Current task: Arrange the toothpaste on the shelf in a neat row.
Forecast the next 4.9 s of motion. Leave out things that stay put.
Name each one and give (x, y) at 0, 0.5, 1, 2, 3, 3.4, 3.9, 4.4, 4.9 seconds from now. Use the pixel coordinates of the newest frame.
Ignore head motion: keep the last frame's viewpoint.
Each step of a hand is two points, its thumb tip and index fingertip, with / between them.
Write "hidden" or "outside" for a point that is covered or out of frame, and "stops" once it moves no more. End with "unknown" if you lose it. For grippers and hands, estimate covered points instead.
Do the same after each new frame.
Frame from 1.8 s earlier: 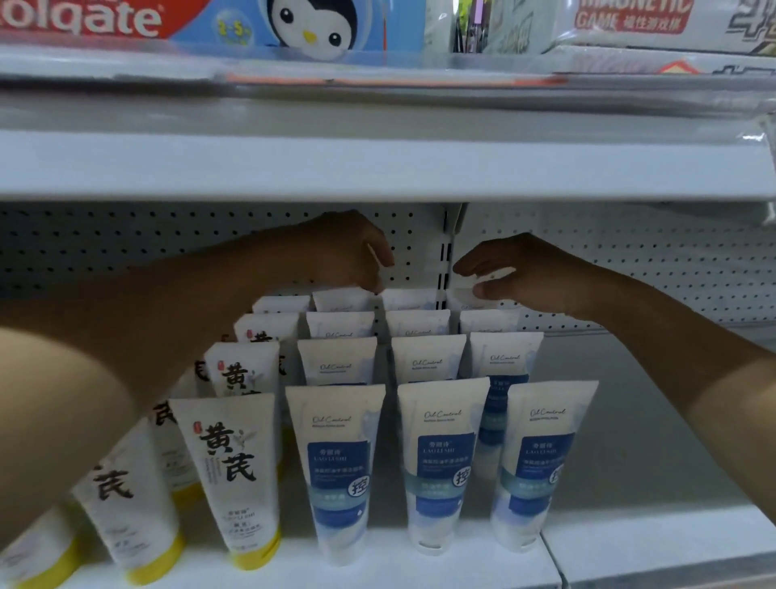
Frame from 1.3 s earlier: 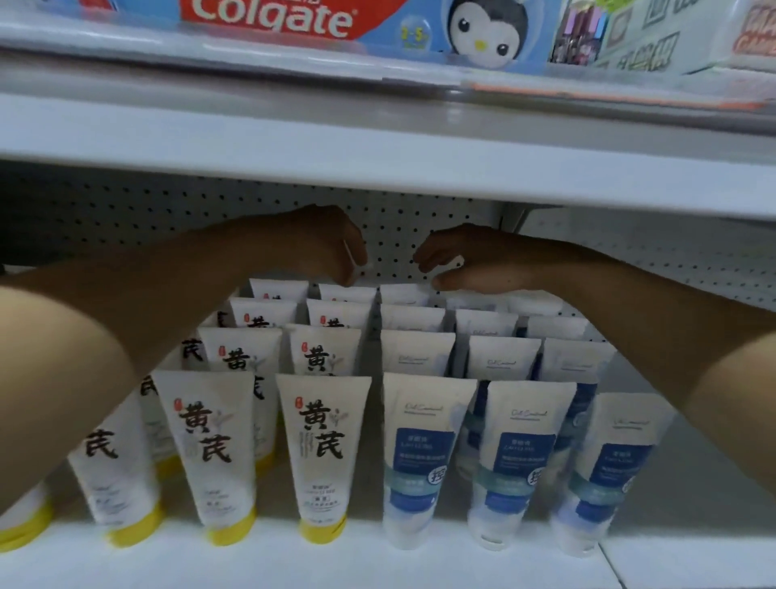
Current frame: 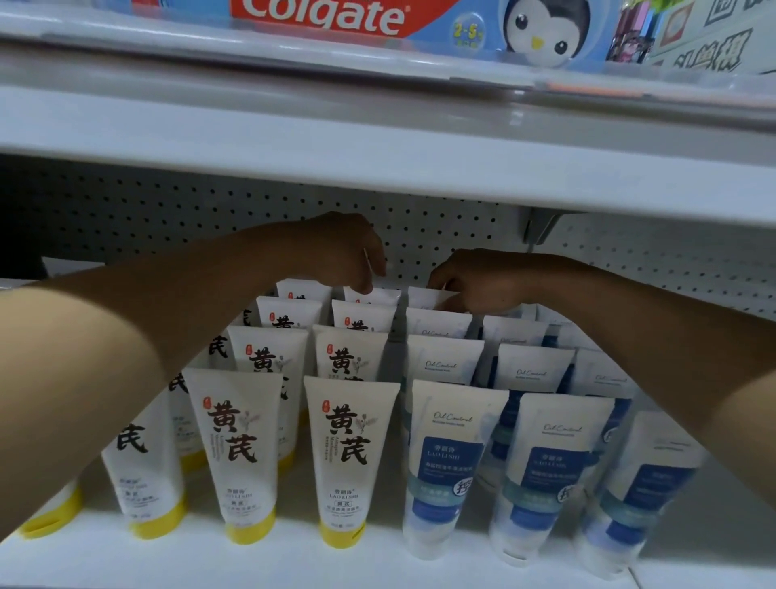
white tube with yellow cap: (349, 355) (349, 355) (349, 355) (349, 355) (352, 356) (364, 356) (372, 358) stops
white tube with yellow cap: (268, 353) (268, 353) (268, 353) hidden (274, 348) (284, 348) (287, 348) (274, 351) (274, 351)
left hand: (365, 292)/(379, 279) (327, 296)/(342, 269) (272, 341)/(281, 316) (260, 436)/(245, 416) (279, 354)/(294, 331) (290, 366)/(299, 349) (292, 370)/(295, 357) (279, 287)/(297, 274) (296, 323)/(300, 316)
right hand: (427, 308)/(423, 302) (434, 301)/(412, 267) (364, 327)/(333, 309) (331, 425)/(334, 392) (341, 359)/(340, 344) (350, 363)/(342, 358) (363, 318)/(349, 318) (365, 312)/(357, 290) (353, 328)/(352, 326)

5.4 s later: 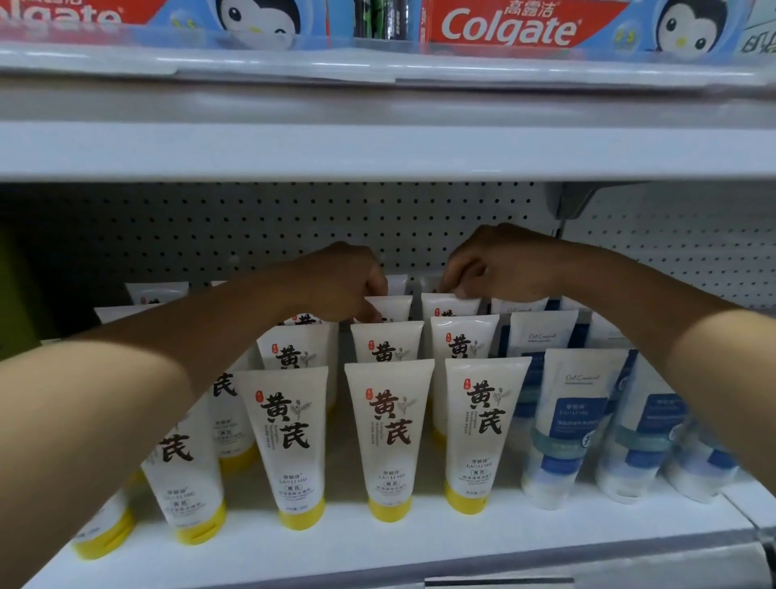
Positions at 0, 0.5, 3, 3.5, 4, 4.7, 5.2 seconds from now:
white tube with yellow cap: hidden hidden (301, 286) (291, 287) (291, 287) (279, 290) (268, 292)
white tube with yellow cap: (241, 289) (241, 289) (241, 289) (251, 291) (259, 290) hidden hidden
white tube with yellow cap: (229, 398) (229, 398) (229, 398) (229, 398) (229, 398) (229, 398) (210, 350)
right hand: (452, 292)/(437, 295) (472, 258)/(453, 258) (306, 294)/(309, 281) (303, 294)/(313, 300) (307, 293)/(309, 289) (263, 320)/(277, 327) (279, 362)/(292, 359)

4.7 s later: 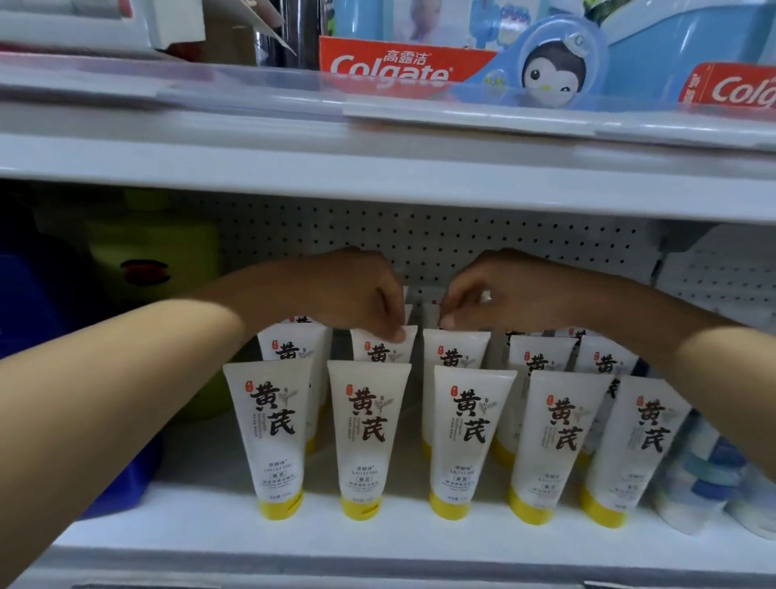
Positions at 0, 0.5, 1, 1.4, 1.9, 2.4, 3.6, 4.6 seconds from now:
white tube with yellow cap: (365, 436) (365, 436) (365, 436) (365, 439) (376, 438) (381, 434) stops
white tube with yellow cap: (273, 435) (273, 435) (273, 435) (273, 435) (273, 435) (273, 435) (292, 437) (290, 435)
left hand: (408, 336)/(404, 331) (398, 352)/(405, 347) (396, 354)/(405, 342) (408, 398)/(402, 367) (394, 413)/(396, 390) (381, 388)/(401, 336) (291, 413)/(310, 384) (228, 345)/(260, 299)
right hand: (437, 323)/(440, 330) (440, 362)/(446, 361) (471, 299)/(448, 306) (458, 408)/(453, 372) (466, 408)/(448, 378) (458, 395)/(441, 334) (361, 323)/(341, 294) (294, 352)/(295, 348)

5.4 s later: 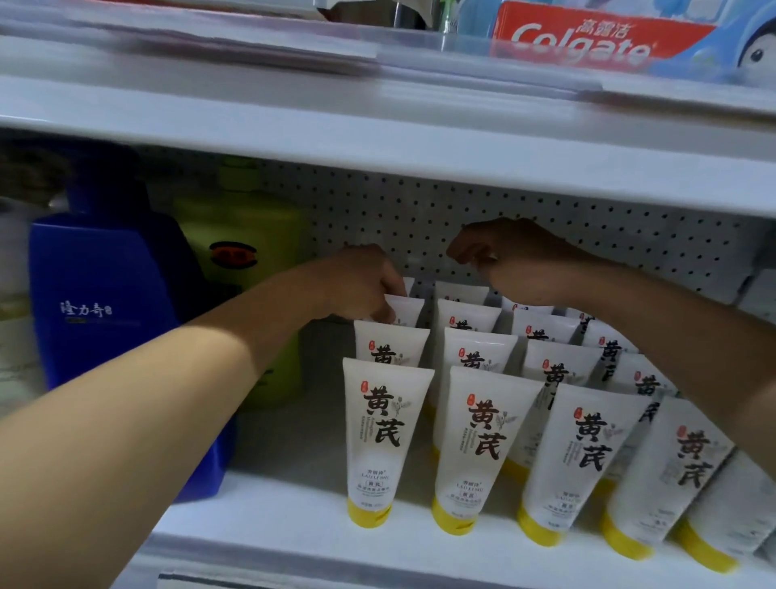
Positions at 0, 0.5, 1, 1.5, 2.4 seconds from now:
white tube with yellow cap: (405, 285) (405, 285) (388, 284) (388, 285) (396, 285)
left hand: (399, 318)/(407, 299) (392, 301)/(402, 282) (368, 292)/(380, 272) (366, 293)/(382, 276) (373, 287)/(382, 269)
right hand: (486, 261)/(445, 250) (430, 260)/(404, 256) (394, 287)/(397, 293) (397, 285)/(397, 283) (449, 252)/(429, 250)

